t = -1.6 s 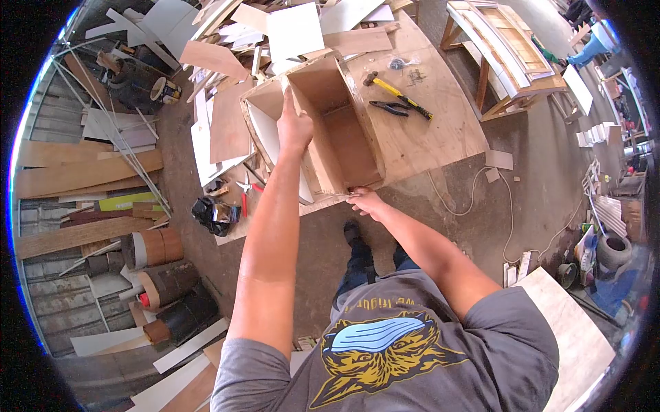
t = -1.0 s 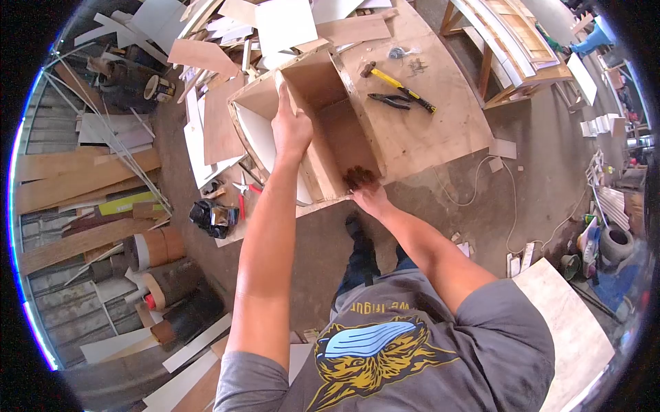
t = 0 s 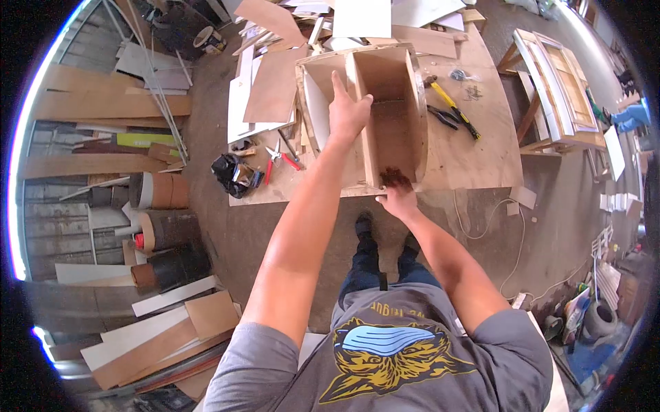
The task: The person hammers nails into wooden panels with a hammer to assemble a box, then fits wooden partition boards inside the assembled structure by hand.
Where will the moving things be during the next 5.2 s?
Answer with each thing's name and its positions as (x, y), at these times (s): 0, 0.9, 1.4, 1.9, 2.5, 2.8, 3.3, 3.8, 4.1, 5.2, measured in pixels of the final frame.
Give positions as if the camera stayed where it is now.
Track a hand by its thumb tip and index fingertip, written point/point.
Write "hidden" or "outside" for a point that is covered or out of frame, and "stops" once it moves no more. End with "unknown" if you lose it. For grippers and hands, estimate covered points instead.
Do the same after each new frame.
square plywood panel with sticker: (363, 124) (365, 128) (360, 129) (359, 127) (348, 153) (339, 156) (322, 160) (286, 156) (267, 149) (261, 162)
wooden box frame with white side: (369, 117) (373, 119) (372, 119) (372, 119) (373, 104) (372, 99) (378, 98) (379, 110) (378, 103) (373, 101)
left hand: (368, 99)/(332, 73) (364, 129)/(353, 125) (358, 131)/(348, 129) (354, 131)/(345, 127) (326, 155)/(324, 153) (319, 171)/(317, 160) (293, 189)/(291, 175) (245, 205)/(247, 187) (226, 198)/(229, 182) (220, 220)/(220, 204)
right hand: (378, 198)/(383, 173) (403, 203)/(409, 183) (409, 195)/(417, 183) (407, 192)/(415, 181) (414, 177)/(428, 166) (409, 152)/(429, 143) (414, 152)/(426, 155) (418, 131)/(426, 133) (424, 110)/(430, 109) (405, 73)/(419, 70)

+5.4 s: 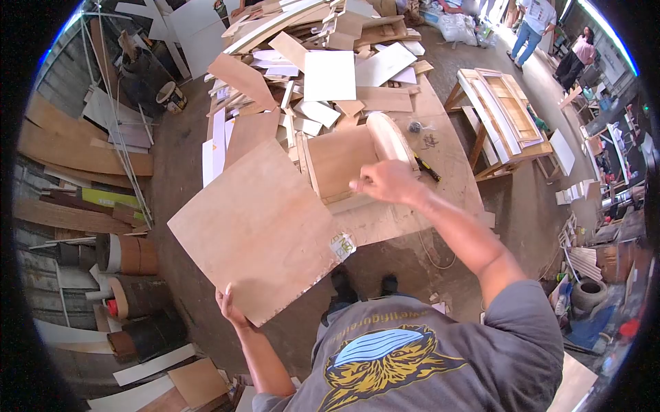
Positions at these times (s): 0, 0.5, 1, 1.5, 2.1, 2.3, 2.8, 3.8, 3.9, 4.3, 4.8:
square plywood panel with sticker: (260, 231) (244, 240) (228, 222) (221, 204) (187, 223) (190, 218) (201, 198) (283, 146) (291, 149) (303, 154) (345, 159)
wooden box frame with white side: (353, 165) (363, 196) (367, 198) (345, 156) (318, 172) (321, 170) (343, 186) (399, 205) (400, 207) (399, 212) (414, 208)
left hand: (229, 291)/(224, 277) (219, 303)/(220, 294) (202, 292)/(200, 277) (188, 273)/(195, 260) (173, 287)/(175, 269) (175, 276)/(175, 264) (174, 241)/(177, 228) (229, 192)/(241, 177) (233, 193)/(246, 178) (241, 189)/(255, 180) (280, 186)/(289, 178)
right hand: (356, 188)/(374, 181) (358, 196)/(378, 176) (335, 163)/(367, 150) (293, 120)/(306, 121) (257, 162)/(265, 161) (264, 170)/(273, 166) (294, 229)/(291, 222) (382, 267)/(364, 248) (386, 268)/(366, 250) (397, 271)/(363, 257) (448, 158)/(447, 151)

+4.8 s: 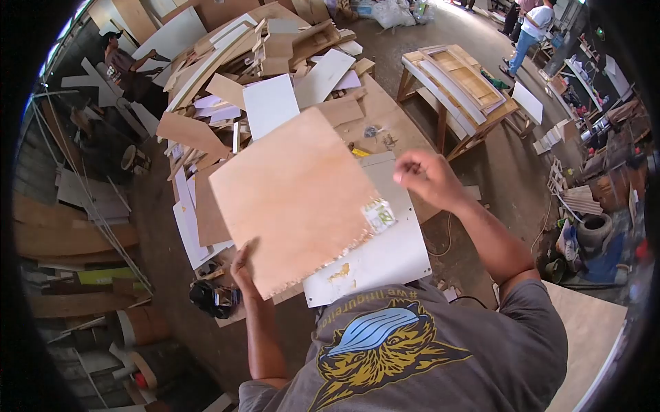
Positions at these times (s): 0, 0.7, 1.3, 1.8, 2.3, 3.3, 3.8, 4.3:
square plywood panel with sticker: (299, 201) (360, 222) (359, 220) (348, 195) (346, 194) (339, 187) (338, 183) (333, 219)
wooden box frame with white side: (373, 242) (361, 246) (351, 249) (341, 229) (346, 231) (340, 221) (344, 210) (343, 221)
left hand: (245, 248)/(252, 236) (313, 246)/(294, 227) (325, 312)/(306, 265) (319, 270)/(284, 234) (310, 266)/(275, 223) (293, 238)/(267, 208) (323, 242)/(324, 229) (314, 273)/(303, 264)
right hand: (397, 180)/(395, 171) (405, 184)/(406, 170) (406, 178)/(408, 162) (394, 151)/(393, 142) (388, 149)/(388, 143) (392, 236)/(403, 187) (388, 241)/(399, 194) (375, 144)/(361, 130)

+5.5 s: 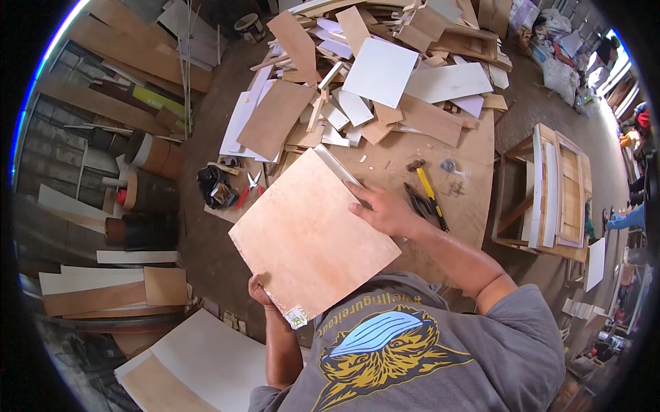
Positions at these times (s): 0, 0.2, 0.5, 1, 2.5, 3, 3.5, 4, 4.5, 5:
square plywood panel with sticker: (311, 235) (312, 233) (313, 231) (315, 227) (344, 210) (342, 205) (315, 209) (323, 200) (324, 202) (366, 153)
wooden box frame with white side: (318, 229) (318, 226) (319, 225) (320, 222) (342, 220) (341, 221) (306, 238) (313, 233) (325, 222) (354, 198)
left hand: (258, 274)/(271, 246) (259, 273)/(271, 247) (259, 274)/(270, 245) (259, 270)/(271, 241) (290, 236)/(272, 206) (300, 228)/(279, 195) (309, 211)/(275, 186) (316, 206)/(284, 184) (292, 188)/(285, 169) (316, 156)/(317, 152)
right hand: (351, 208)/(348, 182) (353, 201)/(349, 179) (360, 197)/(353, 177) (363, 200)/(361, 178) (398, 164)/(389, 158) (409, 166)/(411, 150) (309, 270)/(316, 242) (334, 274)/(338, 257) (355, 271)/(351, 252) (405, 206)/(416, 187)

